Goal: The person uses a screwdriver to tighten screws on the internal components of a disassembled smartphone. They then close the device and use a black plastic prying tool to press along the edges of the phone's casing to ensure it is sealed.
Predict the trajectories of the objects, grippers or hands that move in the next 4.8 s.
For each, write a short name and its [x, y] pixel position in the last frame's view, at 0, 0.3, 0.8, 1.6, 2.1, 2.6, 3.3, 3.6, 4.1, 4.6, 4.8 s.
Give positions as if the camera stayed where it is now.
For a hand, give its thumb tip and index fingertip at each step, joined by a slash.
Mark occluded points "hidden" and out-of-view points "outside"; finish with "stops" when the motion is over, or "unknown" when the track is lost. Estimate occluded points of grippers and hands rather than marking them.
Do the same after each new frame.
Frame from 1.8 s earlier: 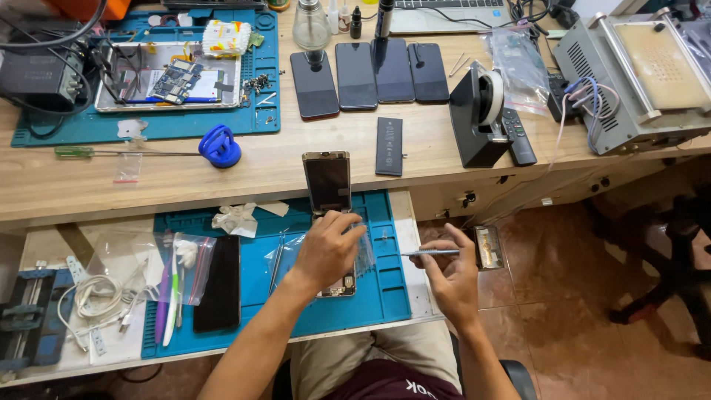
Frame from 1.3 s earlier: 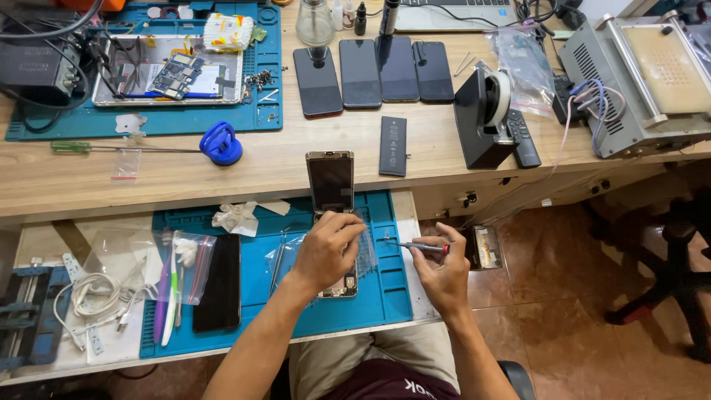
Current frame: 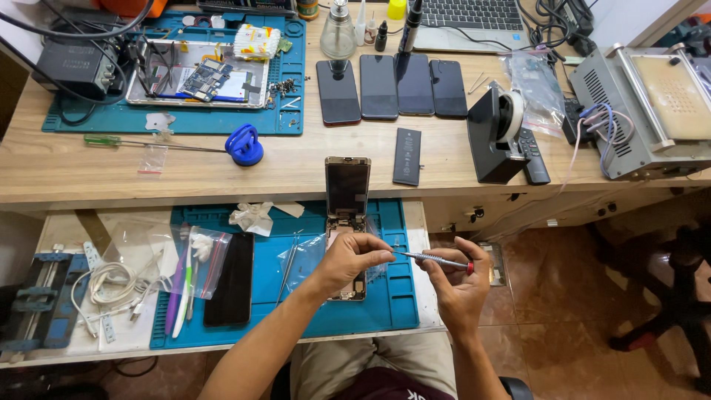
silver precision screwdriver with red cap: [438, 260] [436, 261] [434, 260] [436, 262] [433, 258] [436, 260] [400, 265] [392, 263] [387, 262] stops
left hand: [392, 256]/[395, 253] [392, 256]/[393, 253] [392, 255]/[392, 251] [391, 257]/[390, 255] [391, 256]/[392, 254] [362, 237]/[371, 239] [371, 300]/[360, 270] stops
right hand: [427, 262]/[455, 241] [425, 262]/[455, 241] [425, 263]/[445, 246] [427, 262]/[445, 248] [427, 260]/[444, 245] [430, 261]/[450, 240] [395, 269]/[400, 242] [385, 267]/[380, 245] [382, 266]/[376, 242] stops

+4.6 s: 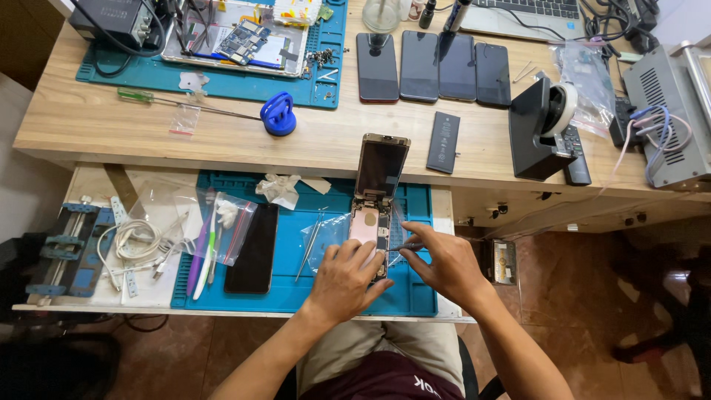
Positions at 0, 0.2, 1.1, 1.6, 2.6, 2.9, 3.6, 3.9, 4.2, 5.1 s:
silver precision screwdriver with red cap: [413, 247] [412, 247] [399, 247] [392, 247] [392, 246] [456, 237] [455, 247] [459, 253] [439, 257] [443, 259]
left hand: [394, 280]/[382, 254] [393, 280]/[382, 253] [393, 279]/[380, 256] [393, 277]/[381, 256] [392, 277]/[381, 258] [394, 279]/[383, 256] [394, 280]/[383, 255] [383, 264]/[384, 255] [391, 253]/[395, 248] [392, 253]/[392, 254]
right hand: [405, 250]/[402, 226] [405, 250]/[402, 226] [381, 243]/[389, 236] [391, 252]/[372, 228] [389, 250]/[389, 241] [445, 238]/[459, 214] [444, 247]/[458, 224] [447, 253]/[465, 227] [431, 261]/[452, 231] [437, 261]/[456, 233]

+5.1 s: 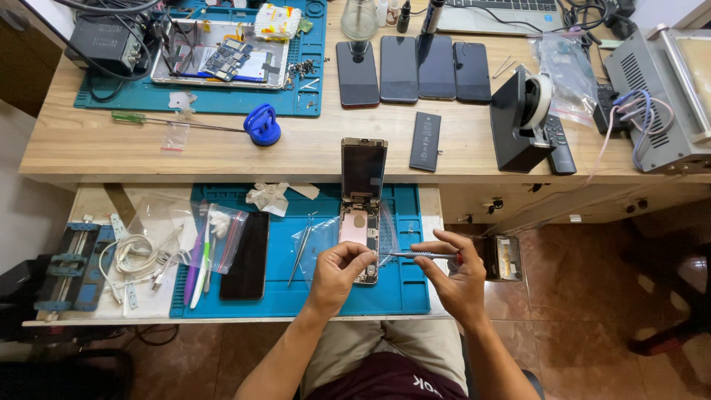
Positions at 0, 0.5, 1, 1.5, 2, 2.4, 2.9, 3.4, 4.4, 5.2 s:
silver precision screwdriver with red cap: [424, 256] [406, 251] [400, 249] [393, 248] [384, 248] [378, 246] [378, 244] [381, 243] [390, 241] [402, 237]
left hand: [376, 253]/[377, 253] [359, 250]/[361, 264] [362, 258]/[361, 261] [351, 252]/[350, 252] [340, 249]/[344, 247] [338, 252]/[343, 247] [337, 252]/[343, 248] [339, 252]/[343, 248] [337, 251]/[343, 247] [342, 254]/[345, 252]
right hand: [419, 257]/[435, 229] [397, 254]/[400, 228] [393, 251]/[392, 227] [387, 250]/[382, 228] [385, 251]/[372, 231] [381, 247]/[368, 231] [377, 242]/[369, 223] [382, 246]/[369, 221] [392, 246]/[378, 219] [397, 240]/[402, 206]

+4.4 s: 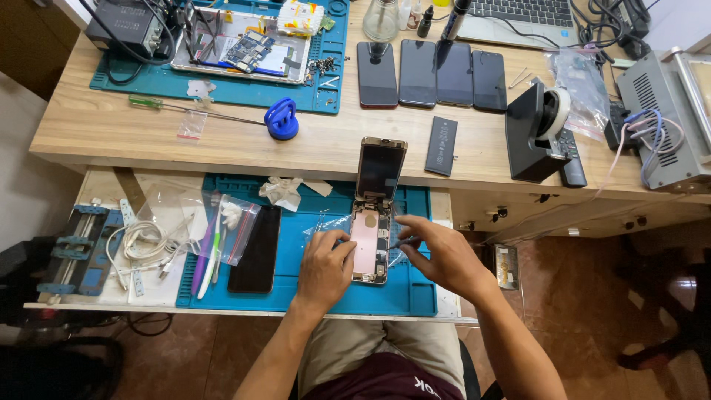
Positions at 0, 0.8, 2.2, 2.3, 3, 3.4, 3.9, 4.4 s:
silver precision screwdriver with red cap: [407, 241] [419, 238] [445, 241] [444, 241] [444, 241] [442, 242] [446, 245] [451, 245]
right hand: [408, 247]/[396, 218] [413, 240]/[420, 207] [441, 245]/[452, 213] [440, 245]/[452, 213] [440, 247]/[451, 214] [439, 246]/[449, 213] [444, 248]/[454, 217] [447, 248]/[459, 216]

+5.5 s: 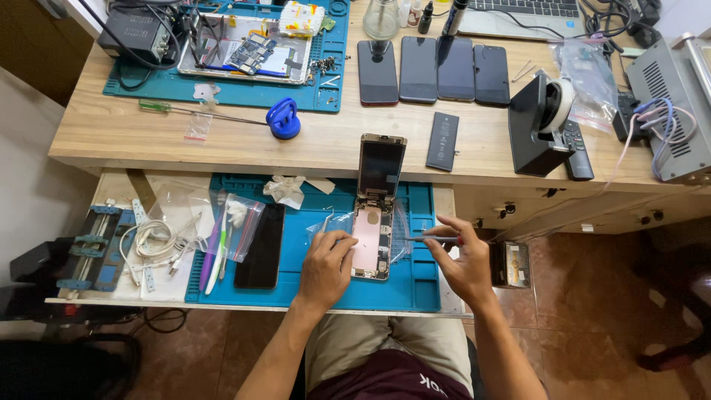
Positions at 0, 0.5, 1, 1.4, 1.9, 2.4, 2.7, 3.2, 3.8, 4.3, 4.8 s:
silver precision screwdriver with red cap: [433, 239] [453, 247] [453, 247] [443, 253] [438, 252] [425, 255] [416, 251] [420, 245] [413, 248] [403, 245] [401, 244]
left hand: [351, 249]/[358, 241] [349, 247]/[354, 242] [352, 247]/[355, 241] [377, 252]/[389, 247] [390, 255]/[394, 252] [377, 244]/[381, 243] [369, 242]/[372, 240] [346, 240]/[368, 233] [360, 258]/[372, 249] stops
right hand: [425, 239]/[436, 214] [449, 246]/[462, 221] [450, 246]/[462, 221] [443, 253]/[459, 221] [438, 254]/[452, 223] [421, 257]/[441, 233] [409, 253]/[429, 231] [418, 249]/[436, 224] [413, 251]/[415, 219] [399, 249]/[393, 219] [397, 246]/[391, 217]

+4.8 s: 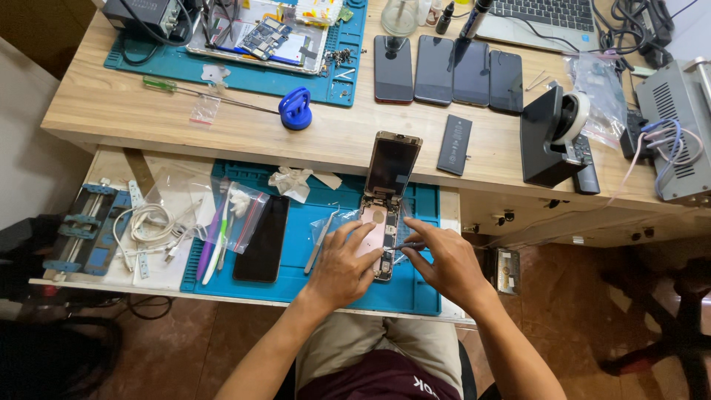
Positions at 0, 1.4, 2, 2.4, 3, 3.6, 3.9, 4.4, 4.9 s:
left hand: [368, 262]/[382, 252] [379, 268]/[389, 254] [376, 267]/[385, 252] [375, 266]/[384, 253] [376, 267]/[384, 254] [377, 267]/[384, 255] [377, 267]/[383, 255] [357, 245]/[361, 240] [367, 246]/[368, 244]
right hand: [407, 248]/[404, 219] [419, 251]/[420, 217] [412, 251]/[409, 219] [407, 251]/[404, 222] [401, 249]/[395, 230] [394, 245]/[380, 235] [389, 245]/[384, 232] [395, 246]/[378, 232] [395, 247]/[376, 232]

